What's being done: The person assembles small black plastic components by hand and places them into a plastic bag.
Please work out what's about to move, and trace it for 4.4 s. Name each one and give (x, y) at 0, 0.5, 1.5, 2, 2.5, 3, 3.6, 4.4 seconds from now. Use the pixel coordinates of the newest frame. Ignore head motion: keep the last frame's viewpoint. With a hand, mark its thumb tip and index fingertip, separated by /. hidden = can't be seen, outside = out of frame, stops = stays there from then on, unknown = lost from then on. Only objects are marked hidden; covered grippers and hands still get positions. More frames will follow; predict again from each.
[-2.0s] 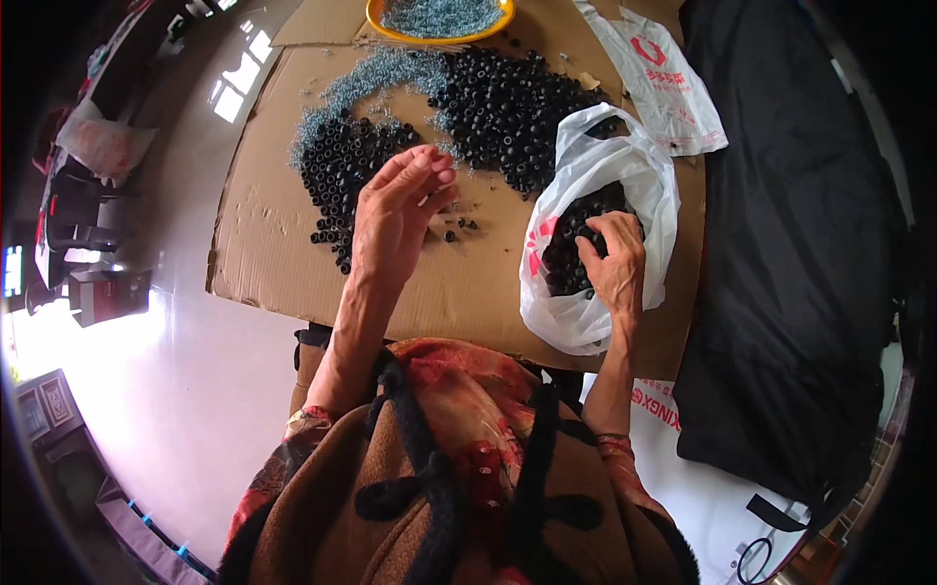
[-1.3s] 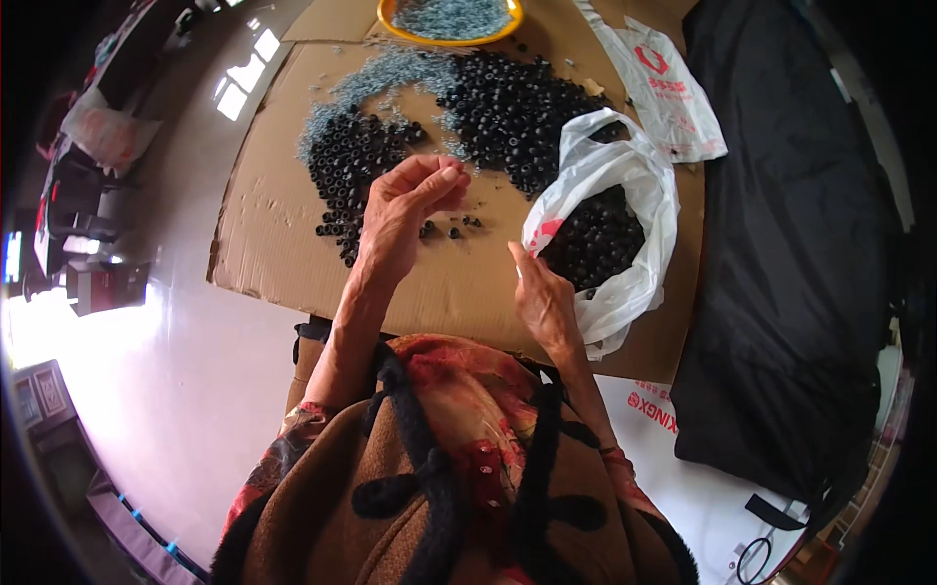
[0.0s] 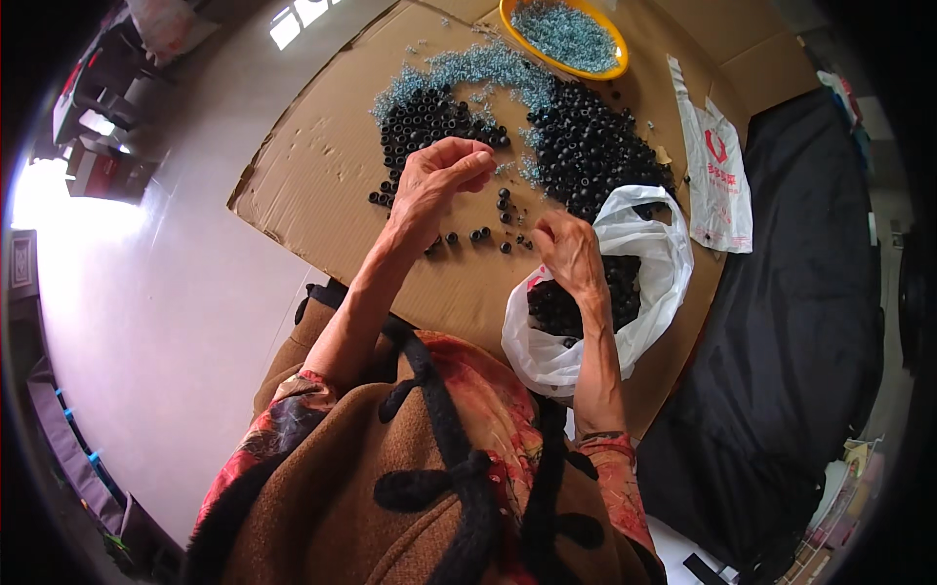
black plastic cap: hidden hidden (537, 194) (549, 213) (538, 203) (531, 203) (510, 167) (513, 180)
left hand: (489, 154)/(490, 156) (505, 186)/(500, 180) (529, 193)/(538, 169) (540, 209)/(561, 164) (521, 196)/(552, 207) (513, 191)/(546, 196) (495, 159)/(511, 169) (500, 174)/(518, 181)
right hand: (541, 230)/(543, 231) (545, 264)/(552, 264) (567, 221)/(575, 191) (545, 225)/(546, 190) (533, 215)/(542, 186) (521, 214)/(533, 191) (553, 214)/(554, 206) (534, 212)/(539, 214)

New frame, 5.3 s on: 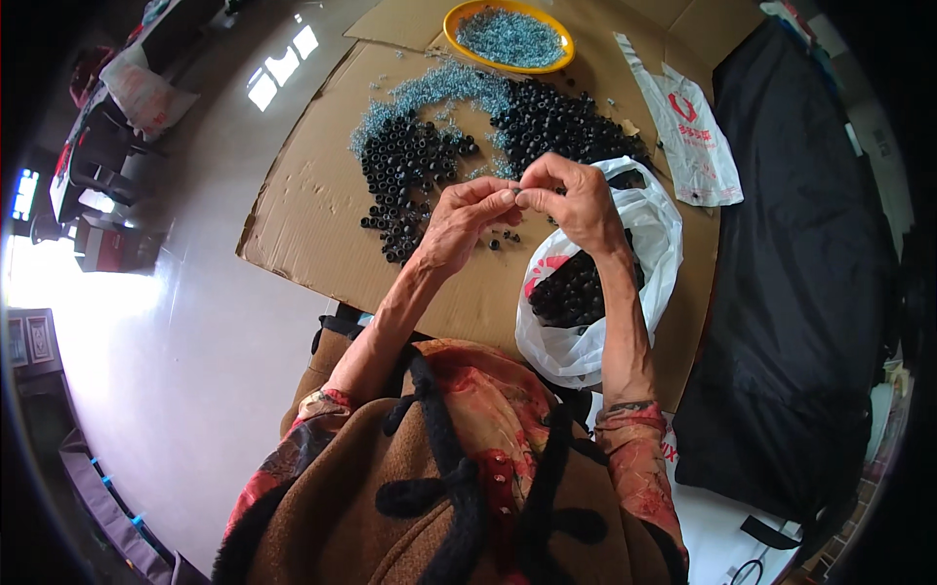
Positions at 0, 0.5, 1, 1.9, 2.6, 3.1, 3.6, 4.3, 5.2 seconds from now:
black plastic cap: (517, 193) (486, 157) (486, 162) (526, 176) (533, 169) (546, 170) stops
left hand: (505, 192)/(518, 191) (476, 155)/(491, 158) (470, 160)/(490, 160) (513, 171)/(534, 177) (519, 166)/(539, 167) (528, 168)/(546, 163) (534, 176)/(547, 168) stops
right hand: (521, 197)/(526, 188) (534, 201)/(534, 196) (520, 241)/(519, 233) (560, 175)/(555, 159) (567, 163)/(566, 148) (560, 171)/(569, 154) (555, 180)/(566, 161) (565, 169)/(567, 161) (553, 185)/(567, 156)

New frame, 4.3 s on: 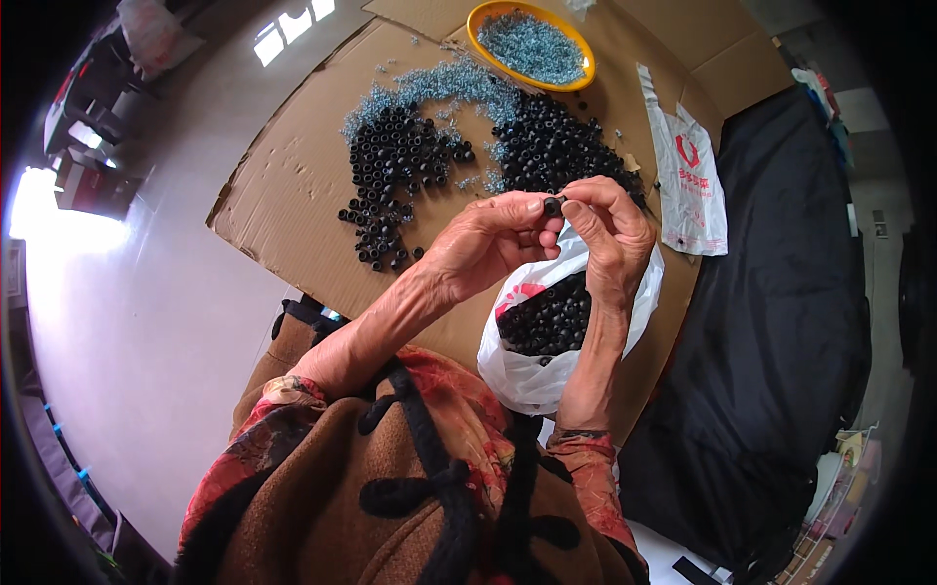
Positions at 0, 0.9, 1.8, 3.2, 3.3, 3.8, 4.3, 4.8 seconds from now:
black plastic cap: hidden hidden hidden hidden hidden (486, 210) (501, 206) (521, 207)
left hand: (532, 202)/(550, 205) (531, 202)/(549, 201) (534, 210)/(557, 210) (460, 224)/(476, 211) (460, 223)/(474, 211) (474, 219)/(479, 212) (488, 195)/(505, 177) (502, 203)/(521, 200)
right hand: (565, 204)/(570, 197) (549, 217)/(571, 192) (556, 225)/(571, 206) (518, 214)/(514, 207) (516, 212)/(512, 207) (519, 212)/(518, 210) (509, 221)/(513, 187) (521, 217)/(530, 193)

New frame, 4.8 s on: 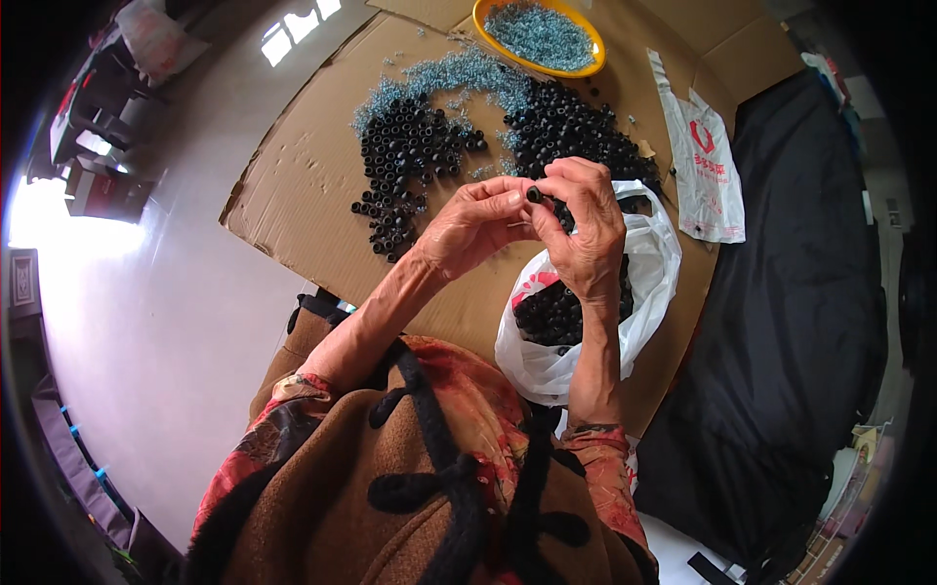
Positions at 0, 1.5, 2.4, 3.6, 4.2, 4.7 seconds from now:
black plastic cap: (534, 195) (515, 187) (503, 166) (485, 158) (461, 151) (468, 157)
left hand: (515, 191)/(534, 187) (501, 182)/(520, 194) (491, 163)/(509, 165) (465, 155)/(490, 160) (442, 147)/(466, 152) (451, 152)/(474, 157)
right hand: (535, 204)/(543, 179) (561, 201)/(557, 190) (561, 198)/(554, 168) (667, 266)/(665, 248) (521, 188)/(517, 183) (534, 202)/(530, 201)

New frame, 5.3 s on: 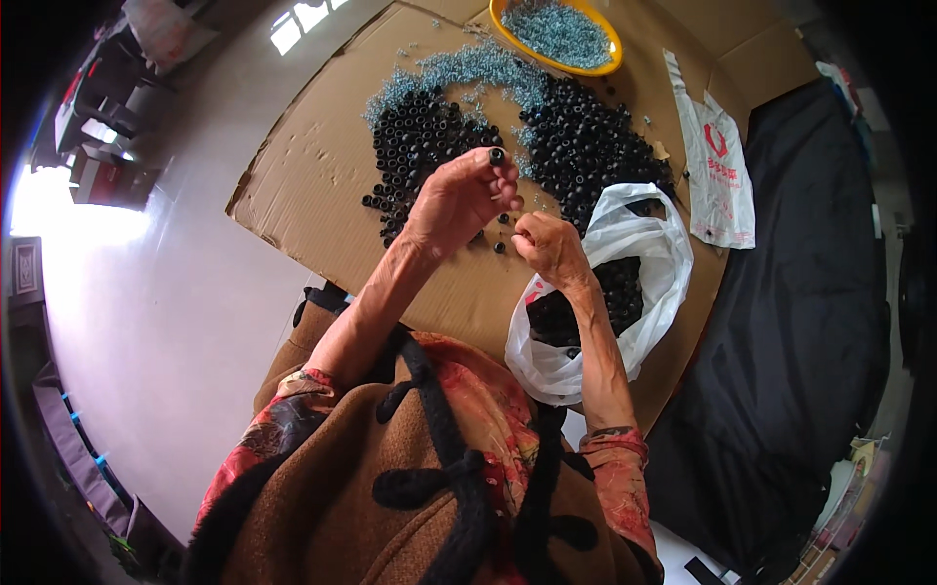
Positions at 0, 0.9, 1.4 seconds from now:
black plastic cap: (496, 155) (571, 183) (573, 187)
left hand: (479, 153)/(498, 164) (552, 180)/(572, 185) (555, 185)/(571, 185)
right hand: (522, 238)/(523, 226) (595, 196)/(603, 173) (600, 198)/(599, 182)

